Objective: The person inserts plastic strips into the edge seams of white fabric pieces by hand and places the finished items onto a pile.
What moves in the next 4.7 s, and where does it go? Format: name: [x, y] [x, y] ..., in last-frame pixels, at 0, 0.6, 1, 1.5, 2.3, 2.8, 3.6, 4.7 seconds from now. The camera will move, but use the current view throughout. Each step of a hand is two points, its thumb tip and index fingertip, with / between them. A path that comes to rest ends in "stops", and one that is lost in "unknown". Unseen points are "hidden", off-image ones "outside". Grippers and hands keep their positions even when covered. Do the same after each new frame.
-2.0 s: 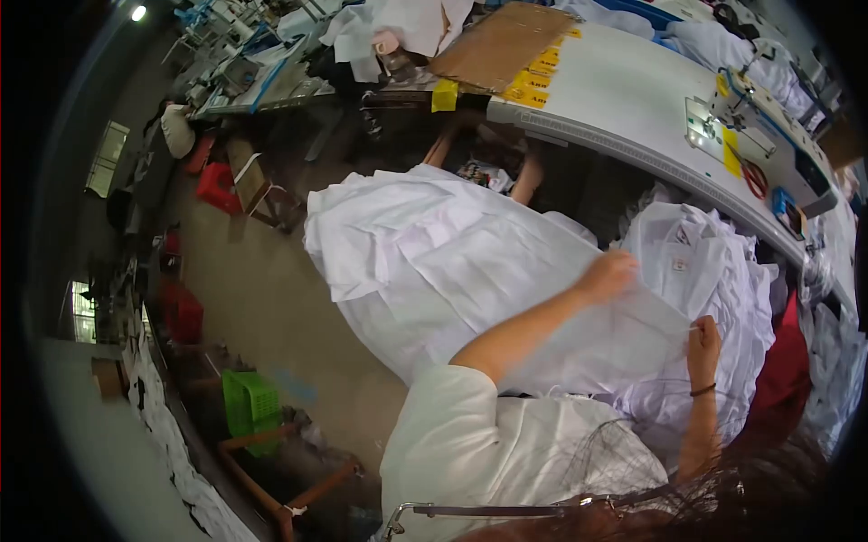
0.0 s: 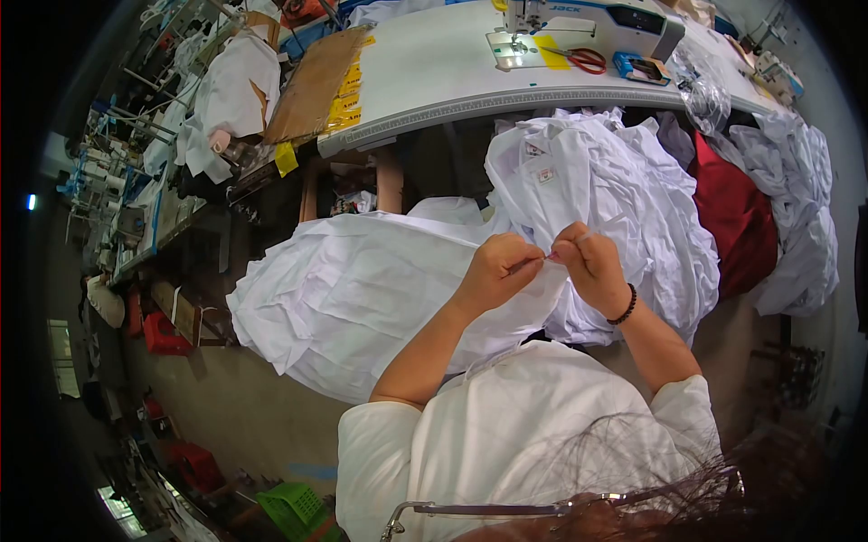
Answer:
white shirt: [393, 291] [399, 278] [502, 238] [609, 190] stops
white shirt: [590, 196] [590, 196] [590, 196] [602, 228] [721, 236] [590, 232] [595, 241] [600, 206]
thin red-tipped plastic stick: [572, 248] [579, 238] [669, 275] [680, 285] [687, 318] [691, 347] [688, 310] [672, 306]
left hand: [538, 266]/[536, 262] [537, 257]/[536, 255] [388, 154]/[386, 152] [597, 153]/[582, 128] [743, 102]/[742, 99] [480, 166]/[483, 152] [611, 204]/[611, 198] [684, 197]/[687, 215]
right hand: [555, 248]/[563, 251] [561, 239]/[565, 241] [664, 239]/[663, 237] [672, 272]/[690, 262] [809, 327]/[810, 323] [686, 321]/[692, 315] [678, 297]/[683, 289] [676, 287]/[681, 282]

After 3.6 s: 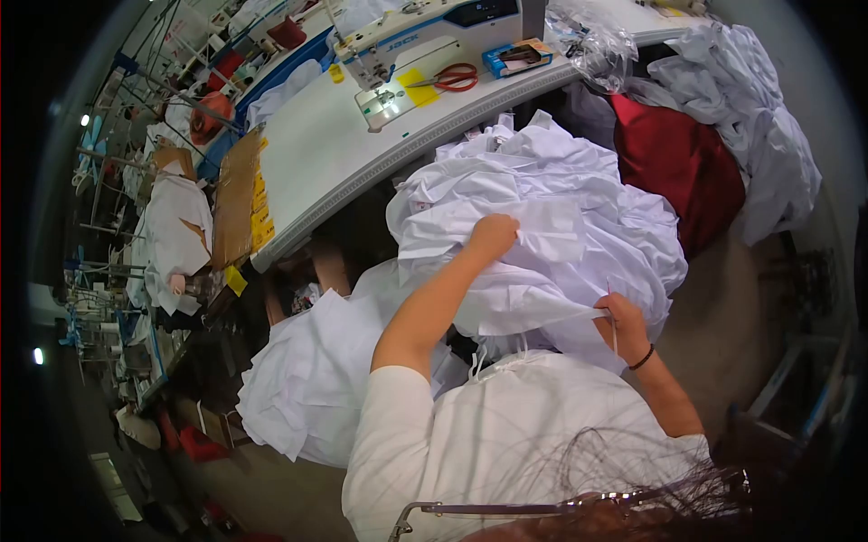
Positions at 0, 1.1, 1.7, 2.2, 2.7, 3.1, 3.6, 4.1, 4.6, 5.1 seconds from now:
white shirt: [522, 264] [509, 230] [509, 246] [512, 250] [507, 245] [520, 246] [543, 236] [565, 288] [515, 285] [493, 283]
thin red-tipped plastic stick: [614, 329] [598, 327] [609, 318] [649, 295] [654, 276] [632, 278] [623, 276] [787, 305] [618, 225] [606, 233]
left hand: [512, 232]/[510, 226] [570, 210]/[581, 228] unknown
right hand: [600, 317]/[602, 309] [600, 302]/[601, 299] [604, 291]/[607, 288] [642, 271]/[646, 270] [643, 258]/[647, 257] [624, 264]/[629, 259] [614, 271]/[620, 265] [766, 277]/[777, 289] [611, 229]/[616, 218] [592, 232]/[598, 222]

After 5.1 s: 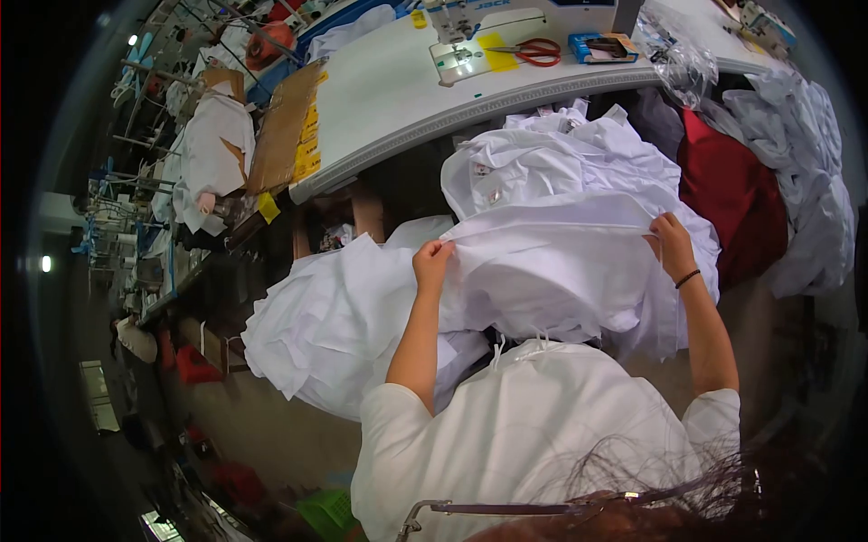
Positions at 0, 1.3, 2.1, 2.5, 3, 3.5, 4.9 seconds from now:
white shirt: [549, 264] [546, 255] [556, 266] [557, 266] [555, 263] [554, 266] [620, 276]
thin red-tipped plastic stick: [660, 244] [663, 305] [691, 332] [690, 337] [690, 337] [689, 341] [733, 333]
left hand: [449, 246]/[448, 246] [371, 173]/[366, 170] [368, 184]/[366, 180] [362, 189]/[358, 187] [365, 193]/[358, 192] [364, 192]/[348, 190] [439, 202]/[441, 200]
right hand: [647, 239]/[656, 231] [649, 285]/[653, 278] [674, 307]/[685, 310] [674, 310]/[685, 314] [676, 310]/[686, 313] [680, 316]/[687, 315] [698, 342]/[730, 308]

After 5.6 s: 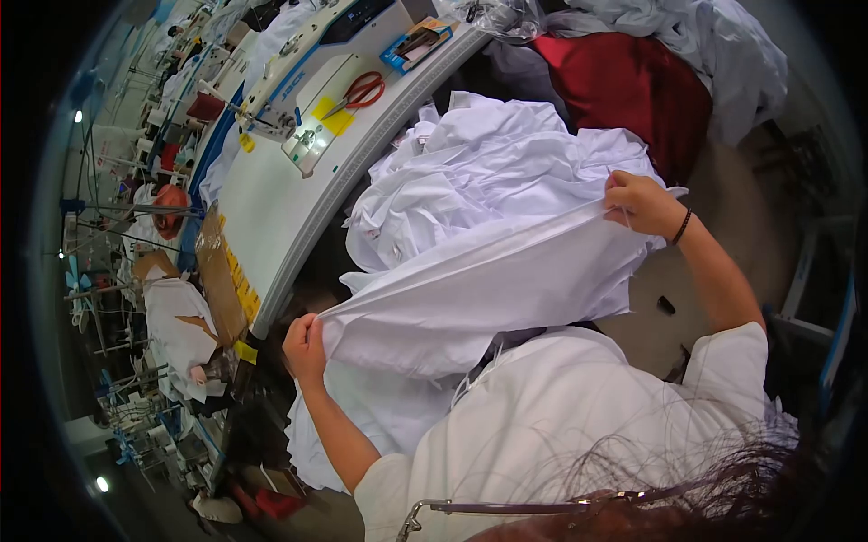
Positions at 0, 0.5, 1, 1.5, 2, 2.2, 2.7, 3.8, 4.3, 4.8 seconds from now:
white shirt: [475, 291] [497, 288] [517, 292] [527, 294] [529, 297] [539, 300] outside [353, 410] [329, 435] [329, 442]
thin red-tipped plastic stick: [621, 203] [702, 238] [763, 268] [774, 289] [785, 252] hidden hidden [442, 356] [388, 338] [381, 384]
left hand: [316, 322]/[315, 320] [297, 310]/[297, 308] [292, 297]/[293, 294] [289, 294]/[291, 293] [288, 296]/[290, 293] [285, 294]/[286, 290] [147, 359]/[151, 344] [269, 388]/[269, 388] [392, 371]/[383, 361] [383, 389]/[381, 387]
right hand: [611, 220]/[613, 210] [684, 239]/[695, 232] [741, 257]/[751, 257] [751, 275]/[764, 279] [760, 267]/[761, 267] [793, 248]/[790, 247] unknown

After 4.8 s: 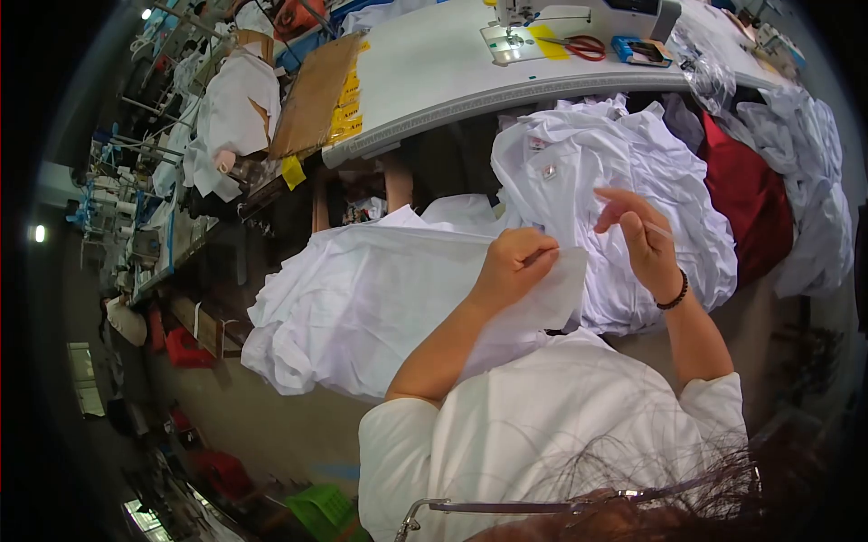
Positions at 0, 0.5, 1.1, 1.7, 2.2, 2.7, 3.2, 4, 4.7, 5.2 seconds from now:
white shirt: [407, 291] [406, 298] [408, 296] [409, 291] [440, 292] [398, 278] stops
white shirt: [597, 190] [597, 190] [597, 190] [597, 190] [597, 190] [620, 215] [619, 225] [706, 203] [639, 198] [817, 207]
thin red-tipped plastic stick: [648, 225] [583, 247] [594, 240] [596, 233] [612, 270] [673, 294] [675, 285] [690, 251] [701, 225] [694, 249]
right hand: [621, 215]/[604, 194] [570, 248]/[568, 253] [568, 252]/[566, 255] [569, 245]/[568, 248] [591, 247]/[590, 240] [669, 282]/[684, 273] [651, 285]/[680, 259] [799, 231]/[808, 234] [702, 213]/[703, 211] unknown

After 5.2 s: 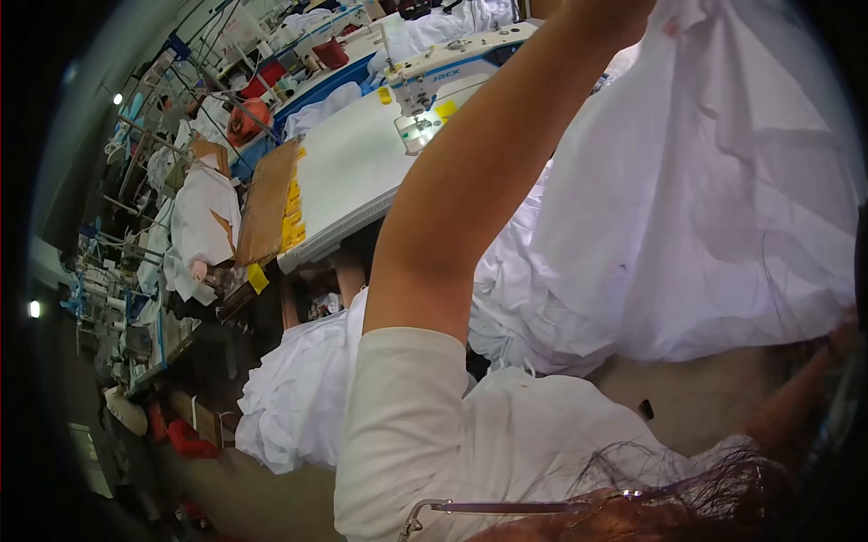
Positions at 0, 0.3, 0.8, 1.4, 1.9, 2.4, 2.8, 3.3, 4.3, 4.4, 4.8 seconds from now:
white shirt: [705, 203] [655, 293] [531, 303] [547, 305] [531, 301] [532, 303] [527, 298] [534, 291] [516, 292] stops
thin red-tipped plastic stick: [611, 284] [605, 302] [592, 337] [615, 318] [606, 289] [610, 294] [607, 318] [646, 300] [635, 321] [638, 308] [639, 302]
left hand: outside [498, 219]/[479, 203] [470, 316]/[469, 304] [522, 284]/[522, 284] [463, 284]/[462, 277] [472, 301]/[470, 295] [450, 268]/[450, 265] [419, 259]/[417, 257] [372, 256]/[369, 254] stops

